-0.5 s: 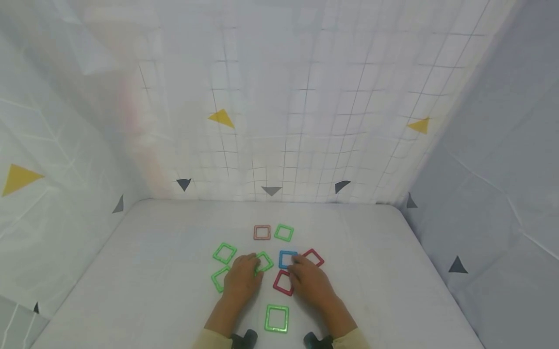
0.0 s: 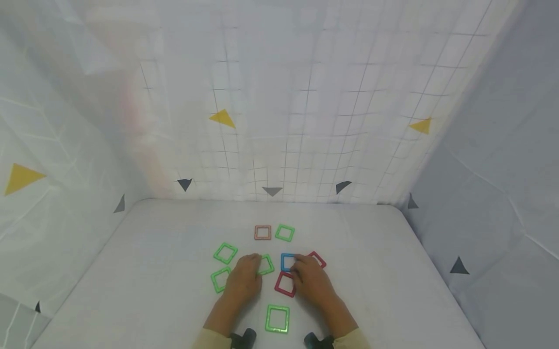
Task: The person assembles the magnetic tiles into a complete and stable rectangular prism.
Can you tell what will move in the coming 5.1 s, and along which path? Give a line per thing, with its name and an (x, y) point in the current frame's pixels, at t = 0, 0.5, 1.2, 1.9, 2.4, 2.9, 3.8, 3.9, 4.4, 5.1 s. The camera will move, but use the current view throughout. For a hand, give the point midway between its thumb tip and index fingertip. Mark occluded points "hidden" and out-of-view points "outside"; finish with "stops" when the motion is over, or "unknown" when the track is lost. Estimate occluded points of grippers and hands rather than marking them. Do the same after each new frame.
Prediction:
blue square magnetic tile: (289, 263) (290, 266) (292, 269) (290, 275) (287, 279) (287, 279) (286, 279) (286, 279) (287, 275) (289, 273)
red square magnetic tile: (286, 284) (287, 286) (286, 289) (285, 295) (284, 300) (283, 301) (283, 300) (283, 300) (280, 308) (276, 319)
green square magnetic tile: (278, 319) (278, 319) (278, 319) (278, 319) (278, 324) (278, 325) (278, 325) (278, 325) (273, 333) (264, 339)
left hand: (266, 264) (268, 265) (268, 269) (268, 270) (268, 271) (274, 273) (275, 274) (275, 275) (275, 278) (271, 273)

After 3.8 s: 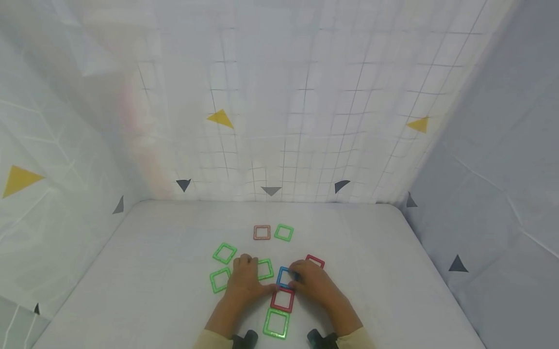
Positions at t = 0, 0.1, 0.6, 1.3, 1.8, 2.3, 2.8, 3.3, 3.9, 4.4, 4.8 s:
red square magnetic tile: (282, 300) (282, 300) (279, 307) (275, 318) stops
green square magnetic tile: (277, 324) (277, 324) (272, 333) (263, 339) stops
left hand: (274, 273) (274, 274) (274, 277) (270, 272) (266, 271) (269, 273) (271, 274) (271, 273) (267, 277) (253, 284) (253, 288)

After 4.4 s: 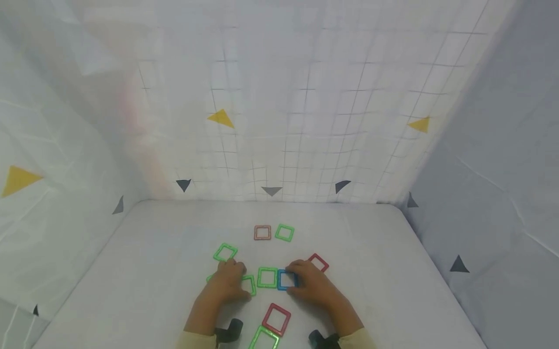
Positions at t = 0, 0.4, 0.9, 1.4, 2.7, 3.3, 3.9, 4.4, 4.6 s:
green square magnetic tile: (247, 285) (247, 285) (250, 285) (254, 287) (251, 281) (250, 281) (247, 277) (249, 272) (249, 270)
left hand: (254, 285) (254, 288) (258, 289) (261, 290) (261, 286) (257, 286) (254, 279) (256, 270) (254, 269)
right hand: (292, 279) (292, 280) (291, 279) (282, 280) (283, 289) stops

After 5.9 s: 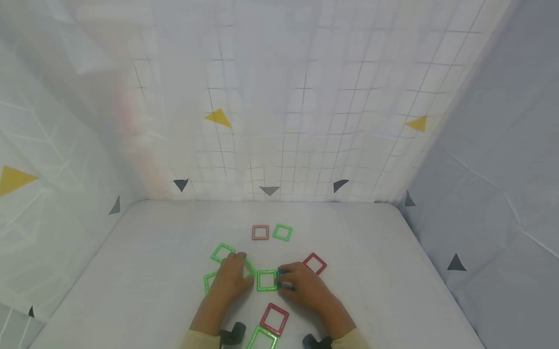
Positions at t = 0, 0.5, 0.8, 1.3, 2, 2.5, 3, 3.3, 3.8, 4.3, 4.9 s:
right hand: (282, 287) (288, 281) (293, 280) (295, 280) (295, 281) (294, 280) (294, 281) (293, 278) (286, 294) (280, 314) (283, 308)

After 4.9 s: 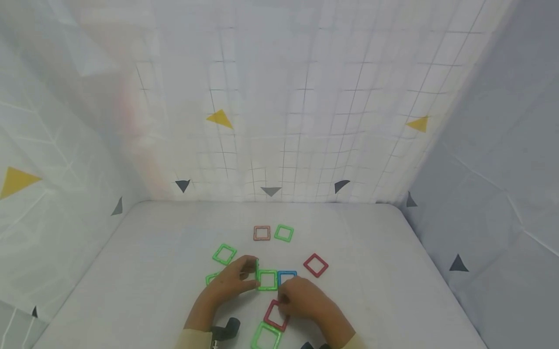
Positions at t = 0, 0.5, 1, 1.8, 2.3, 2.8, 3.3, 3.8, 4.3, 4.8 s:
red square magnetic tile: (277, 315) (278, 310) (276, 305) (274, 299) (276, 300) (274, 295) (272, 290) (271, 286) stops
green square magnetic tile: (266, 337) (271, 335) (266, 329) (258, 319) (257, 321) (257, 311) (257, 305) (256, 303) stops
right hand: (285, 308) (283, 302) (283, 297) (285, 297) (281, 302) (281, 296) (280, 291) (277, 289) (277, 286) (275, 283)

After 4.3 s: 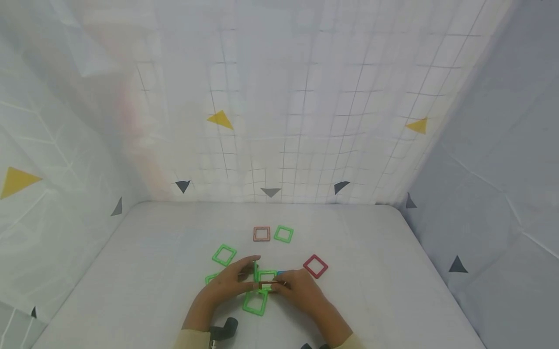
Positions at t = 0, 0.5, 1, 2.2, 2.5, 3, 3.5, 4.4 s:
right hand: (277, 286) (275, 284) (274, 284) (280, 281) (262, 298) (251, 335) (249, 335) (249, 331)

